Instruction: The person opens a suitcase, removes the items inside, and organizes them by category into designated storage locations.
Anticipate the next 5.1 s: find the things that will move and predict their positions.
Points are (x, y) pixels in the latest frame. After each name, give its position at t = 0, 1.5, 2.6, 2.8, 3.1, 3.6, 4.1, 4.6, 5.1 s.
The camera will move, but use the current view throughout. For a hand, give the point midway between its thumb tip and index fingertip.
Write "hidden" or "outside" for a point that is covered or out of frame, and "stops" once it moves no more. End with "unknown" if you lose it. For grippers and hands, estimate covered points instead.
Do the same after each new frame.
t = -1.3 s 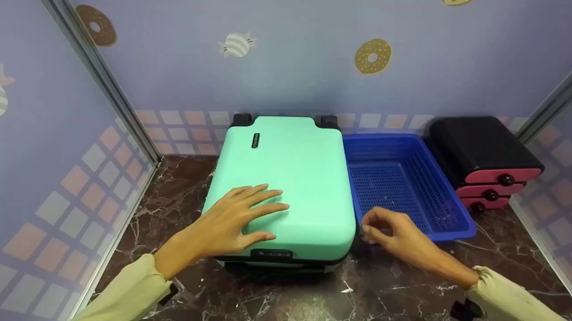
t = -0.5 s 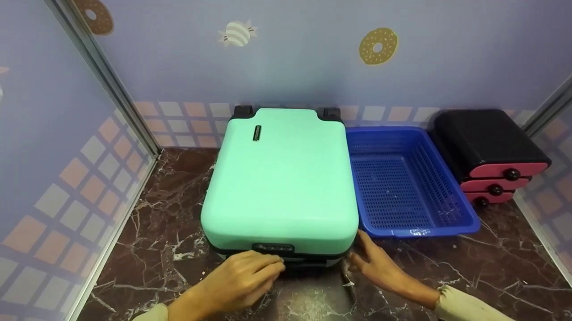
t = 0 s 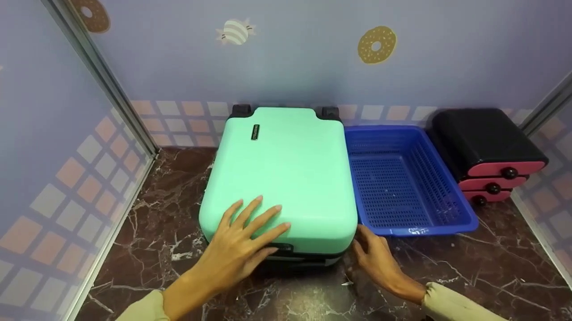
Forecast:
left hand: (280, 235) (283, 224) (308, 270) (316, 264) (327, 261) (331, 261) (321, 261) (329, 260) (312, 257)
right hand: (346, 230) (328, 273) (330, 223) stops

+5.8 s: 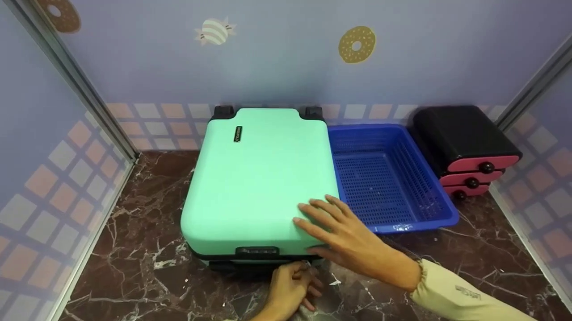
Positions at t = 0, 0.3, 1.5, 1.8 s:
left hand: (315, 269) (280, 272) (197, 149) (212, 136)
right hand: (301, 232) (296, 233) (319, 210) (317, 211)

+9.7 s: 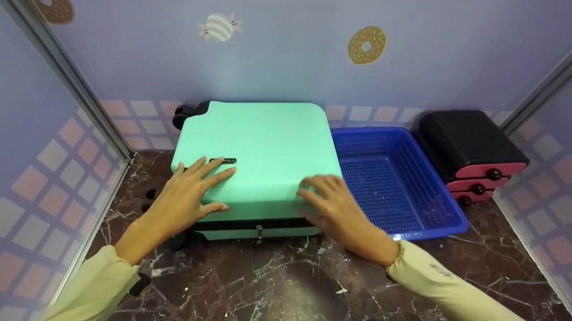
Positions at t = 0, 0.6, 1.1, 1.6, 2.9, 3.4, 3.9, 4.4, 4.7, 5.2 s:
mint green hard-shell suitcase: (257, 168) (256, 168) (255, 168) (255, 168) (256, 168) (255, 168) (255, 168) (255, 177) (253, 181) (252, 189)
left hand: (229, 185) (255, 231) (266, 231) (261, 233) (166, 225) (148, 201) (169, 194) (181, 222) (194, 253) (230, 269)
right hand: (294, 199) (306, 187) (306, 186) (306, 187) (306, 187) (307, 187) (306, 186) (315, 181) (320, 174) (326, 154)

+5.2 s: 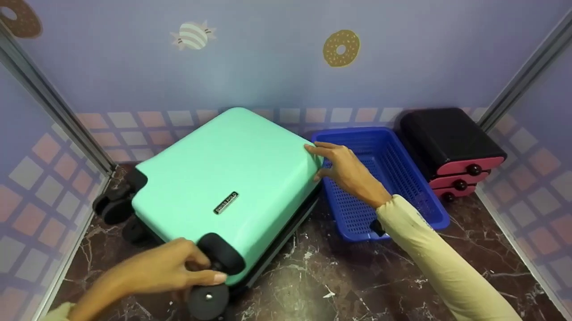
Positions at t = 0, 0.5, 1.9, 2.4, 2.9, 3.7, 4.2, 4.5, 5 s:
mint green hard-shell suitcase: (230, 196) (228, 197) (246, 189) stops
left hand: (207, 280) (124, 186) (167, 237) (166, 234) (201, 263) (309, 265) (318, 263) (311, 269) (245, 278)
right hand: (305, 158) (277, 211) (303, 170) (299, 161) (301, 160) (302, 163) stops

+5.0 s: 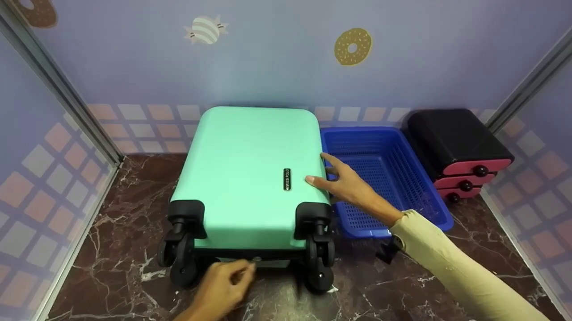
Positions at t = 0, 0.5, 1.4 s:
left hand: (253, 270) (183, 269) unknown
right hand: (312, 161) (313, 161) (329, 183)

